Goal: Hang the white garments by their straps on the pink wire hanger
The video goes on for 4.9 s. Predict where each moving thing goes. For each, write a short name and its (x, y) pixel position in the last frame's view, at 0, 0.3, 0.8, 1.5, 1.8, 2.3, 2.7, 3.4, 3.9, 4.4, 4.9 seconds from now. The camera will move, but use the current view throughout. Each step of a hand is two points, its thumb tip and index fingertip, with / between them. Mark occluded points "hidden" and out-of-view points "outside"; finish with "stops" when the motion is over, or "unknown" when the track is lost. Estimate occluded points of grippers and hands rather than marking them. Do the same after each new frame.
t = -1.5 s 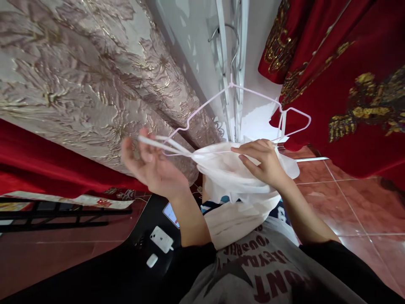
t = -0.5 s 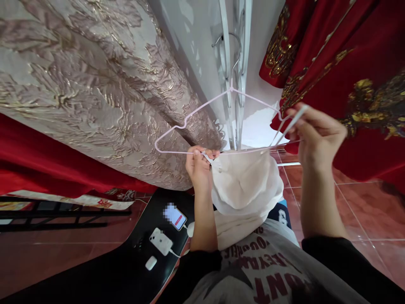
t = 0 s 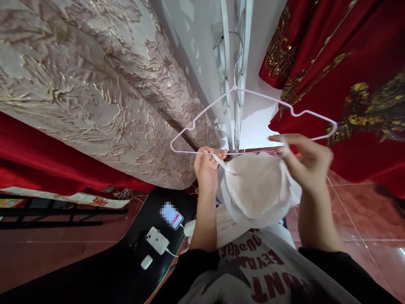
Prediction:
white strappy garment: (254, 191) (240, 184) (225, 183) (243, 186) (238, 185) (249, 187) (242, 189) (236, 182) (235, 184) (224, 191) (236, 192)
left hand: (207, 148)/(210, 152) (188, 158)/(174, 152) (142, 148)/(110, 149) (183, 130)/(173, 122) (194, 147)/(198, 145) (199, 147)/(203, 154) (198, 146)/(202, 151) (197, 152)/(195, 150) (200, 145)/(187, 134) (157, 151)/(144, 148) (186, 148)/(191, 153)
right hand: (280, 149)/(274, 144) (263, 144)/(257, 139) (267, 145)/(262, 135) (260, 154)/(256, 146) (262, 155)/(261, 139) (300, 122)/(303, 121) (287, 118)/(306, 116) (237, 158)/(231, 150) (240, 157)/(232, 153) (242, 160)/(233, 158) (267, 142)/(271, 128)

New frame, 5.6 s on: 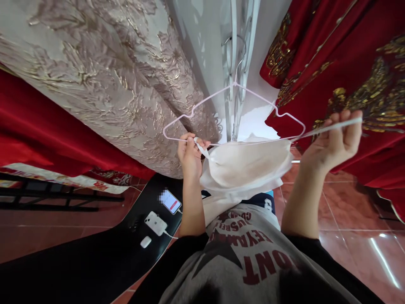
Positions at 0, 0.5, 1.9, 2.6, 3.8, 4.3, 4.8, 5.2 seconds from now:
white strappy garment: (247, 171) (238, 176) (235, 176) (233, 173) (230, 175) (221, 174) (232, 174) (240, 171)
left hand: (191, 131)/(193, 137) (200, 141)/(197, 141) (188, 131)/(196, 137) (187, 130)/(197, 138) (213, 143)/(211, 144) (177, 132)/(179, 129) (188, 127)/(195, 137) (193, 128)/(199, 137)
right hand: (332, 124)/(349, 114) (261, 141)/(249, 139) (280, 135)/(274, 134) (257, 132)/(251, 128) (239, 145)/(231, 145) (234, 151)/(226, 147) (264, 128)/(262, 128) (318, 128)/(318, 122)

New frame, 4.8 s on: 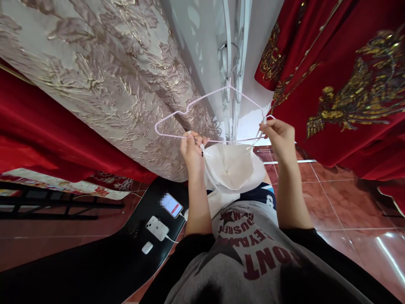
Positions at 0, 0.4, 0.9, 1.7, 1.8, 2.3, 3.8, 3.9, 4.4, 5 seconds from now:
pink wire hanger: (227, 117) (230, 116) (239, 115) (235, 115) (235, 115) (231, 115) (233, 114) (233, 115) (227, 116) (227, 116)
white strappy garment: (232, 171) (240, 167) (224, 169) (233, 169) (232, 169) (243, 165) (229, 169) (232, 170) (222, 171) (231, 168)
left hand: (188, 126)/(195, 137) (193, 128)/(199, 137) (176, 140)/(175, 136) (190, 131)/(197, 137) (195, 131)/(200, 138) (188, 128)/(194, 137) (207, 146)/(209, 149) (202, 143)/(205, 146) (190, 133)/(193, 134) (195, 128)/(198, 139)
right hand: (260, 125)/(259, 126) (311, 123)/(311, 117) (256, 133)/(253, 121) (252, 139)/(249, 124) (257, 139)/(254, 124) (304, 114)/(306, 106) (232, 144)/(226, 140) (233, 143)/(227, 141) (226, 151)/(220, 140) (279, 115)/(281, 105)

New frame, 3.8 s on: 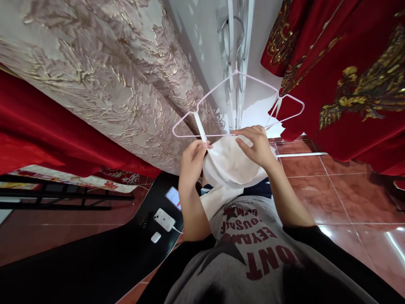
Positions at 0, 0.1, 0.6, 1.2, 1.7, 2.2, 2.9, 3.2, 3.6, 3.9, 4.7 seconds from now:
pink wire hanger: (237, 106) (237, 107) (230, 108) (230, 108) (239, 106) (244, 105) (241, 106) (238, 107) (237, 106) (240, 104) (228, 108)
white strappy garment: (233, 165) (236, 167) (225, 167) (235, 165) (243, 169) (224, 164) (236, 166) (247, 161) (236, 162) (235, 162) (229, 167)
left hand: (209, 142)/(211, 145) (203, 139)/(206, 142) (190, 128)/(194, 129) (196, 123)/(199, 134) (210, 128)/(214, 134) (182, 128)/(177, 124) (196, 129)/(200, 136) (189, 126)/(196, 134) (192, 125)/(199, 134) (209, 138)/(207, 140) (195, 131)/(201, 134)
right hand: (236, 139)/(230, 135) (237, 138)/(230, 136) (230, 146)/(223, 135) (289, 106)/(291, 94) (254, 133)/(245, 133) (256, 132)/(246, 131) (265, 128)/(258, 128) (295, 102)/(298, 99) (267, 114)/(265, 114) (237, 138)/(231, 131) (242, 140)/(238, 126)

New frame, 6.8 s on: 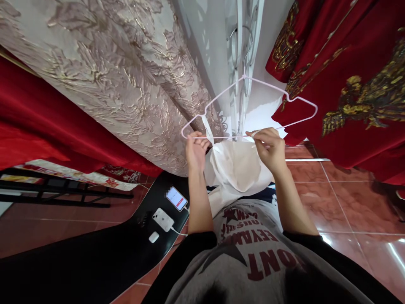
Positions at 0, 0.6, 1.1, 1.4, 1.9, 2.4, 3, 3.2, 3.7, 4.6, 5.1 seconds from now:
pink wire hanger: (246, 110) (242, 112) (244, 108) (248, 107) (246, 110) (236, 111) (238, 111) (240, 111) (242, 110) (243, 111) (245, 106)
white strappy garment: (238, 169) (249, 165) (237, 165) (240, 162) (240, 167) (225, 167) (238, 164) (241, 163) (252, 164) (230, 170) (236, 168)
left hand: (199, 130)/(206, 132) (185, 133)/(193, 138) (196, 133)/(203, 137) (209, 141)/(214, 147) (189, 127)/(201, 130) (193, 135)/(195, 134) (205, 125)/(208, 135) (206, 125)/(208, 136) (208, 127)/(210, 138) (198, 121)/(196, 115) (196, 128)/(199, 132)
right hand: (254, 138)/(245, 140) (300, 104)/(299, 111) (258, 135)/(253, 127) (250, 138)/(245, 133) (248, 139)/(242, 139) (238, 147)/(232, 146) (295, 102)/(291, 102) (311, 109)/(315, 95) (317, 123)/(316, 117) (249, 140)/(245, 139) (270, 131)/(272, 121)

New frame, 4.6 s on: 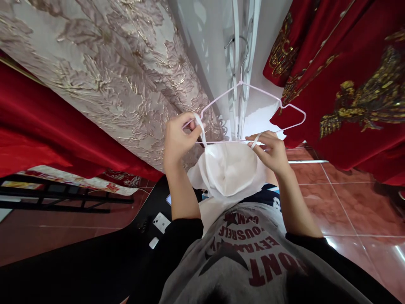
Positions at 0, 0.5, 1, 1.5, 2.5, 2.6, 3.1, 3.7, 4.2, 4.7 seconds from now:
pink wire hanger: (242, 115) (244, 110) (239, 114) (244, 111) (232, 113) (231, 113) (235, 112) (236, 113) stops
white strappy garment: (230, 172) (236, 170) (242, 169) (239, 163) (238, 167) (238, 167) (246, 161) (235, 169) (222, 169) (224, 169)
left hand: (198, 125)/(196, 119) (196, 131)/(199, 136) (189, 127)/(190, 131) (210, 139)/(210, 140) (198, 135)/(202, 139) (197, 134)/(201, 139) (201, 134)/(202, 139) (196, 138)/(197, 136) (166, 129)/(158, 125) (182, 128)/(178, 124)
right hand: (248, 143)/(244, 142) (269, 134)/(271, 123) (279, 108)/(286, 111) (241, 137)/(238, 134) (264, 133)/(267, 123) (266, 130)/(265, 127) (319, 107)/(330, 93) (255, 139)/(242, 137) (261, 141)/(250, 134) (258, 143)/(250, 130)

